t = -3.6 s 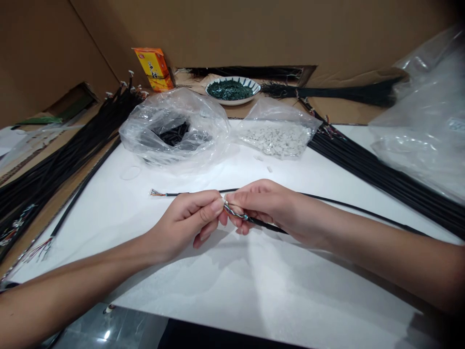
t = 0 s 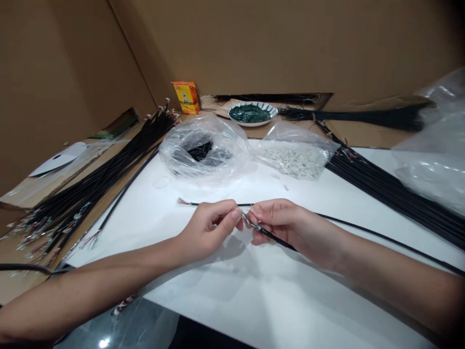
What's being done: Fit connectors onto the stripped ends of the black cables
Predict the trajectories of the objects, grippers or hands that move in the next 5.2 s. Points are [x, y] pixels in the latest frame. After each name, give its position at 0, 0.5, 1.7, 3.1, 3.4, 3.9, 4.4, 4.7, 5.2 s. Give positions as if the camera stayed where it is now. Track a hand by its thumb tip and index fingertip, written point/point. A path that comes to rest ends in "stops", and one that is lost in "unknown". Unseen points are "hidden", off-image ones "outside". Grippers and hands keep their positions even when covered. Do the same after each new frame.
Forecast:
black cable with stripped end: [278, 240] [270, 239] [281, 250] [280, 256] [280, 262] [282, 257] [248, 225] [248, 225] [249, 229]
left hand: [241, 214]/[238, 231] [242, 212]/[240, 227] [238, 210]/[239, 219] [240, 216]/[234, 224] [236, 219]/[235, 228] [234, 215]/[231, 224] [234, 214]/[225, 224] [234, 215]/[224, 227] [236, 218]/[225, 232]
right hand: [248, 215]/[251, 228] [246, 210]/[250, 228] [247, 220]/[250, 230] [246, 218]/[242, 229] [242, 218]/[240, 232] [243, 213]/[240, 223] [243, 220]/[245, 226] [244, 214]/[248, 226] [242, 218]/[246, 231]

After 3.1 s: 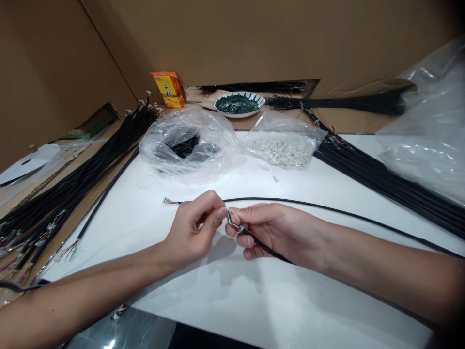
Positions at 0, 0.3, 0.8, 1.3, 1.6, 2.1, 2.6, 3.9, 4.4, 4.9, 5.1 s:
black cable with stripped end: [269, 250] [268, 257] [270, 252] [235, 221] [235, 220] [236, 225] [234, 220] [271, 249] [270, 244] stops
left hand: [226, 211]/[221, 221] [222, 215]/[222, 225] [220, 211]/[217, 221] [220, 210]/[211, 222] [221, 211]/[211, 225] [222, 215]/[212, 229] [216, 208]/[214, 221] [218, 211]/[216, 224] [220, 205]/[220, 219] stops
right hand: [232, 214]/[228, 226] [227, 214]/[226, 229] [228, 209]/[225, 220] [229, 216]/[231, 222] [230, 210]/[236, 222] [227, 214]/[233, 227] [227, 210]/[231, 220] [227, 216]/[238, 232] stops

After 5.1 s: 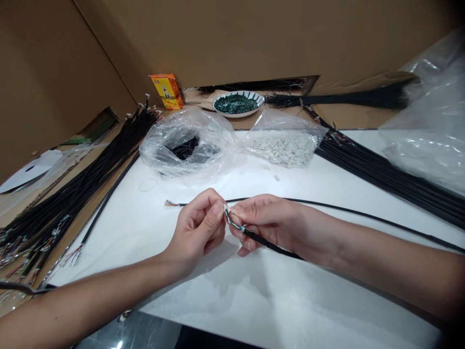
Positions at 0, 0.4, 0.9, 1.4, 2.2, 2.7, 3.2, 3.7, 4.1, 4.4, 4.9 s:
black cable with stripped end: [272, 245] [271, 246] [272, 246] [272, 247] [273, 250] [268, 252] [266, 257] [266, 254] [266, 258] [266, 246] [266, 242]
left hand: [219, 204]/[223, 220] [220, 203]/[222, 222] [219, 204]/[222, 221] [219, 205]/[222, 221] [222, 209]/[220, 224] [225, 211]/[220, 227] [224, 212]/[219, 227] [223, 208]/[222, 223] [224, 212]/[223, 229] [218, 201]/[217, 218] [218, 206]/[218, 218]
right hand: [233, 214]/[238, 234] [234, 213]/[239, 234] [232, 212]/[237, 234] [232, 211]/[237, 233] [233, 212]/[238, 238] [232, 216]/[241, 239] [229, 214]/[240, 239] [230, 207]/[236, 236] [227, 210]/[236, 235] [226, 208]/[234, 222] [227, 215]/[234, 226]

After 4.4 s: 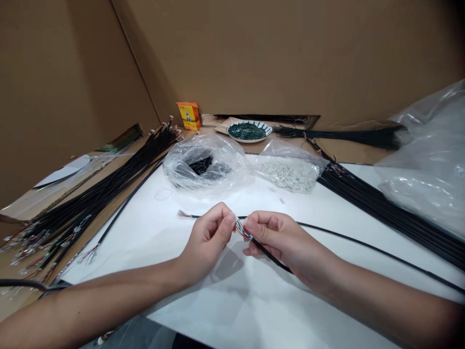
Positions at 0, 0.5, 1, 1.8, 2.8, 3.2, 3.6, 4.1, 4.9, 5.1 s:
black cable with stripped end: [275, 260] [275, 257] [276, 261] [288, 275] [287, 282] [291, 286] [295, 287] [293, 283] [296, 284] [298, 286]
small white connector: [236, 220] [236, 219] [238, 227] [241, 233] [243, 236] [245, 236] [246, 238] stops
left hand: [234, 215]/[230, 231] [233, 219]/[231, 231] [232, 223]/[230, 235] [236, 228]/[233, 240] [239, 233]/[236, 247] [241, 233]/[237, 247] [240, 237]/[238, 249] [239, 236]/[237, 248] [241, 237]/[239, 250] [241, 238]/[240, 252]
right hand: [242, 222]/[246, 235] [242, 228]/[246, 239] [247, 231]/[251, 248] [242, 243]/[256, 252] [250, 250]/[256, 261] [254, 258]/[271, 266] [253, 260]/[271, 274] [254, 248]/[264, 268] stops

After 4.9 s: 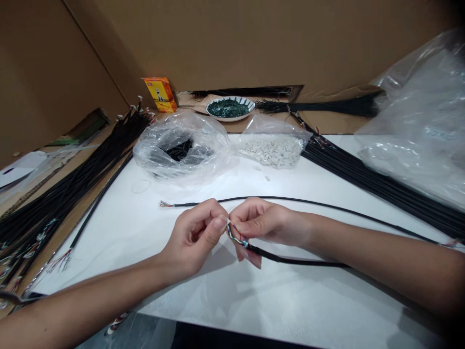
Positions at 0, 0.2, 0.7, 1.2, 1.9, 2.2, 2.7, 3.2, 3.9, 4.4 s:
black cable with stripped end: [279, 259] [281, 261] [282, 262] [282, 261] [283, 266] [283, 266] [285, 266] [280, 259] [268, 245] [275, 252]
small white connector: [227, 221] [229, 222] [229, 223] [228, 223] [229, 224] [229, 224] [229, 224] [225, 216] [216, 210] [222, 219]
left hand: [222, 220]/[223, 234] [222, 221]/[224, 236] [223, 222]/[222, 236] [222, 221]/[221, 236] [225, 221]/[224, 237] [224, 223]/[222, 237] [223, 224]/[222, 238] [219, 215]/[218, 230] [210, 208]/[209, 223] [216, 216]/[216, 228]
right hand: [238, 230]/[247, 247] [239, 230]/[247, 250] [240, 231]/[246, 249] [237, 229]/[245, 246] [240, 234]/[247, 251] [241, 235]/[248, 250] [240, 231]/[245, 248] [231, 219]/[234, 232] [221, 223]/[231, 226] [228, 220]/[236, 231]

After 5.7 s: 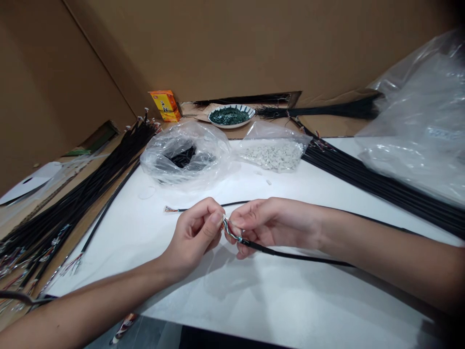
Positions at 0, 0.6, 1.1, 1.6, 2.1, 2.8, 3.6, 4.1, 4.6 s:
black cable with stripped end: [275, 253] [275, 252] [274, 253] [274, 254] [274, 255] [275, 257] [226, 216] [226, 223] [272, 239]
left hand: [221, 213]/[219, 228] [220, 213]/[222, 227] [222, 215]/[222, 228] [220, 213]/[222, 227] [220, 217]/[224, 229] [222, 223]/[220, 236] [215, 206]/[215, 223] [221, 209]/[213, 230] [221, 209]/[217, 229]
right hand: [238, 227]/[238, 233] [237, 226]/[241, 234] [236, 230]/[238, 238] [236, 229]/[236, 237] [234, 229]/[237, 237] [232, 227]/[238, 236] [222, 220]/[230, 237] [222, 235]/[227, 242] [221, 215]/[225, 240]

